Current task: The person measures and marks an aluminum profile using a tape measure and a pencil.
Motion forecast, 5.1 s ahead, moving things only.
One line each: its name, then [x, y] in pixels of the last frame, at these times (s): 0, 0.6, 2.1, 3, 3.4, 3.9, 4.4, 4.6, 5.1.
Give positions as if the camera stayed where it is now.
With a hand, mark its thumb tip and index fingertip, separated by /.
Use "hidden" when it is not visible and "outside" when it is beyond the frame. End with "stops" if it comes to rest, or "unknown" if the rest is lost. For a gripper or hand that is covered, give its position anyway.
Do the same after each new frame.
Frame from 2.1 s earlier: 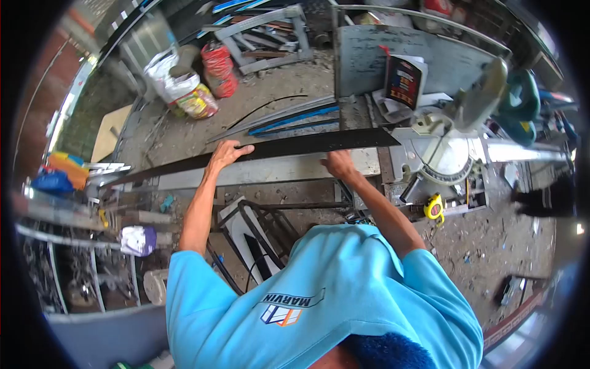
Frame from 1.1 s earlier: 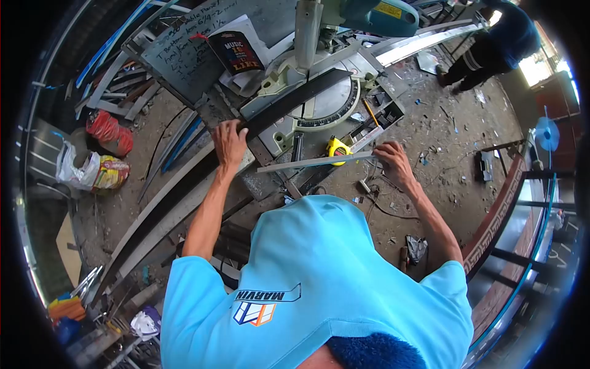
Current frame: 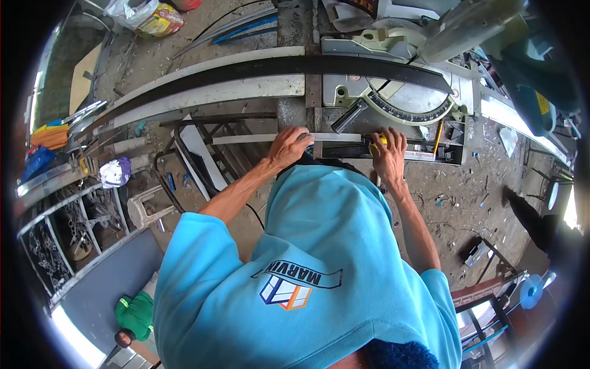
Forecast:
long black aluminum profile with white printed film: [244, 70] [244, 70] [255, 76] [271, 60] [231, 59] [189, 60] [190, 54] [189, 57] [198, 68]
short gray aluminum strip: [284, 137] [276, 115] [288, 118] stops
teal miter saw head with blade guard: [502, 46] [502, 46] [502, 46] [502, 46] [502, 46] [499, 65] [470, 59] [464, 60] [447, 75]
left hand: [308, 143]/[311, 137] [308, 122]/[310, 117] [288, 73]/[300, 67] [298, 71]/[316, 63] [339, 72]/[351, 64] [339, 71]/[350, 61] [334, 75]/[345, 63] [349, 70]/[357, 59] [352, 72]/[359, 62]
right hand: [374, 148]/[375, 133] [374, 147]/[381, 133] [393, 90]/[409, 77] [376, 80]/[398, 67] [566, 138]/[566, 129] unknown

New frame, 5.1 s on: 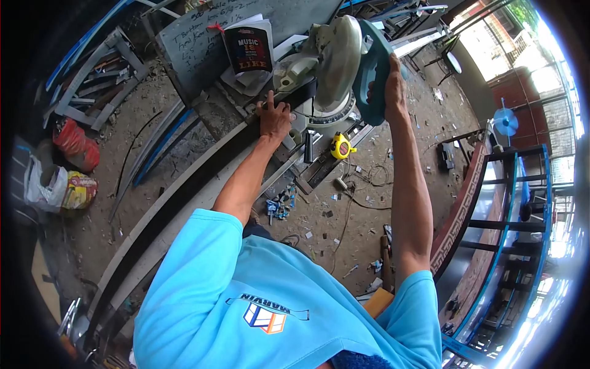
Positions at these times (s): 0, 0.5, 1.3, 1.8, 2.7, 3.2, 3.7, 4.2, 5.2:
long black aluminum profile with white printed film: [210, 168] [279, 104] [273, 104] [285, 110] [244, 142] [248, 143] [218, 166] [196, 185] [202, 178]
teal miter saw head with blade guard: [357, 69] [369, 74] [380, 88] [377, 87] [379, 25] [379, 25] [369, 39] [355, 61] [352, 83]
right hand: [394, 55]/[376, 72] [383, 75]/[373, 77] [392, 87]/[375, 92] [380, 95]/[369, 98] [339, 83]/[343, 80] [388, 48]/[391, 47] unknown

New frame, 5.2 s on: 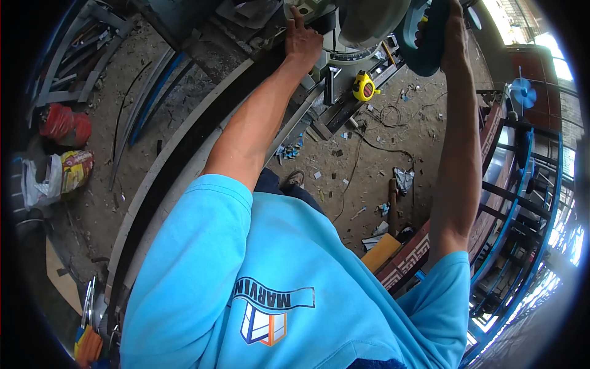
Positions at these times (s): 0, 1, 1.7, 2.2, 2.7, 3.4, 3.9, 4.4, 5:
long black aluminum profile with white printed film: [201, 131] [199, 133] [202, 128] [209, 126] [227, 104] [250, 97] [269, 81] [244, 102] [214, 118]
short gray aluminum strip: [295, 121] [295, 121] [295, 121] [295, 121] [295, 121] [295, 121] [295, 121] [295, 121] [307, 112]
teal miter saw head with blade guard: [401, 20] [391, 29] [413, 1] [397, 21] outside outside stops
left hand: [311, 40]/[310, 36] [314, 44]/[313, 41] [312, 40]/[310, 36] [313, 42]/[312, 36] [314, 51]/[320, 35] [273, 103]/[261, 80] [298, 68]/[286, 66] [247, 104]/[227, 101] [288, 131]/[269, 126]
right hand: [457, 10]/[430, 13] [447, 12]/[412, 22] outside [442, 4]/[422, 20] unknown

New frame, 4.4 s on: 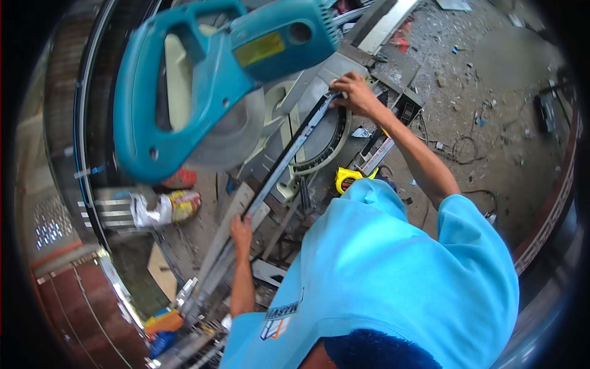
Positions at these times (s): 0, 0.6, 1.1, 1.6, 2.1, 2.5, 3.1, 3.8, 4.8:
long black aluminum profile with white printed film: [254, 207] [232, 222] [232, 222] [232, 222] [238, 219] [243, 221] [238, 217] [241, 209] [242, 215]
short gray aluminum strip: [282, 228] [280, 222] [277, 230] [226, 242] [230, 193] [225, 190] stops
left hand: [248, 214]/[239, 210] [275, 232]/[264, 228] [283, 229]/[285, 226] [230, 235]/[231, 231] [243, 210]/[233, 202] [236, 243]/[223, 235] [240, 229]/[229, 218] [267, 181]/[262, 170] [241, 194]/[242, 191]
right hand: [332, 107]/[331, 89] [319, 160]/[319, 155] [295, 223]/[290, 215] [254, 233]/[241, 227] [262, 183]/[255, 174] [321, 129]/[320, 102] [301, 128]/[298, 105] [300, 154]/[310, 142] [298, 122]/[301, 123]

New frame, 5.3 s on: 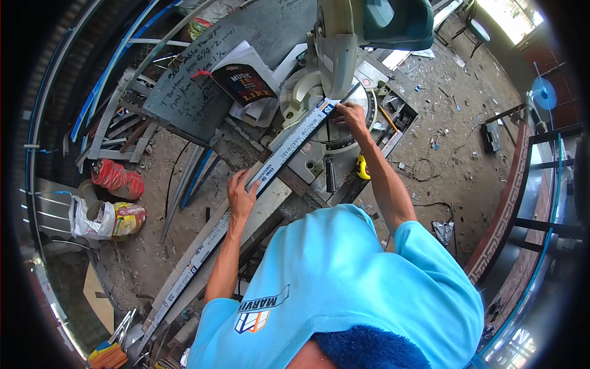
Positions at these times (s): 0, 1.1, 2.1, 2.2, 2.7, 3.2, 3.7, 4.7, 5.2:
yellow tape measure: [363, 168] [329, 209] [227, 247] [228, 246] [228, 247] [229, 246] [234, 246] hidden hidden
orange pencil: [388, 119] [387, 111] [372, 72] [370, 71] [369, 72] [369, 81] [305, 139] [288, 154] [288, 153]
left hand: [256, 179]/[250, 173] [317, 188]/[325, 186] [231, 223]/[225, 228] [230, 222]/[224, 226] stops
right hand: [338, 104]/[337, 109] [386, 117]/[385, 112] [364, 78]/[364, 81] [361, 79]/[362, 82] [361, 77]/[360, 81] [366, 74]/[364, 80] [306, 136]/[300, 138] [283, 156]/[282, 161] [282, 158]/[281, 161]

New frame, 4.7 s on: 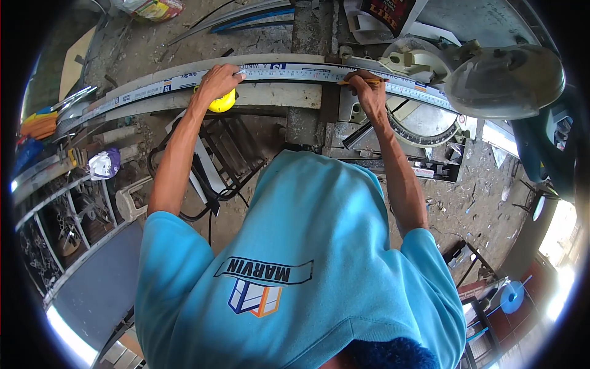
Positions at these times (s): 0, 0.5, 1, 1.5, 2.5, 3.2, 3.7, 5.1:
long black aluminum profile with white printed film: [263, 71] [263, 71] [263, 71] [263, 71] [263, 71] [263, 71] [265, 68] [314, 70]
yellow tape measure: hidden hidden [221, 99] [221, 99] [330, 155] [372, 161] stops
orange pencil: [360, 82] [360, 82] [360, 83] [360, 82] [413, 179] [418, 159] [446, 159] [446, 159]
right hand: [353, 78]/[346, 80] [350, 79]/[344, 80] [349, 80]/[344, 81] [349, 79]/[345, 80] [410, 165]/[396, 159] [405, 168]/[412, 151] [452, 152]/[461, 147] [490, 126]/[490, 128]

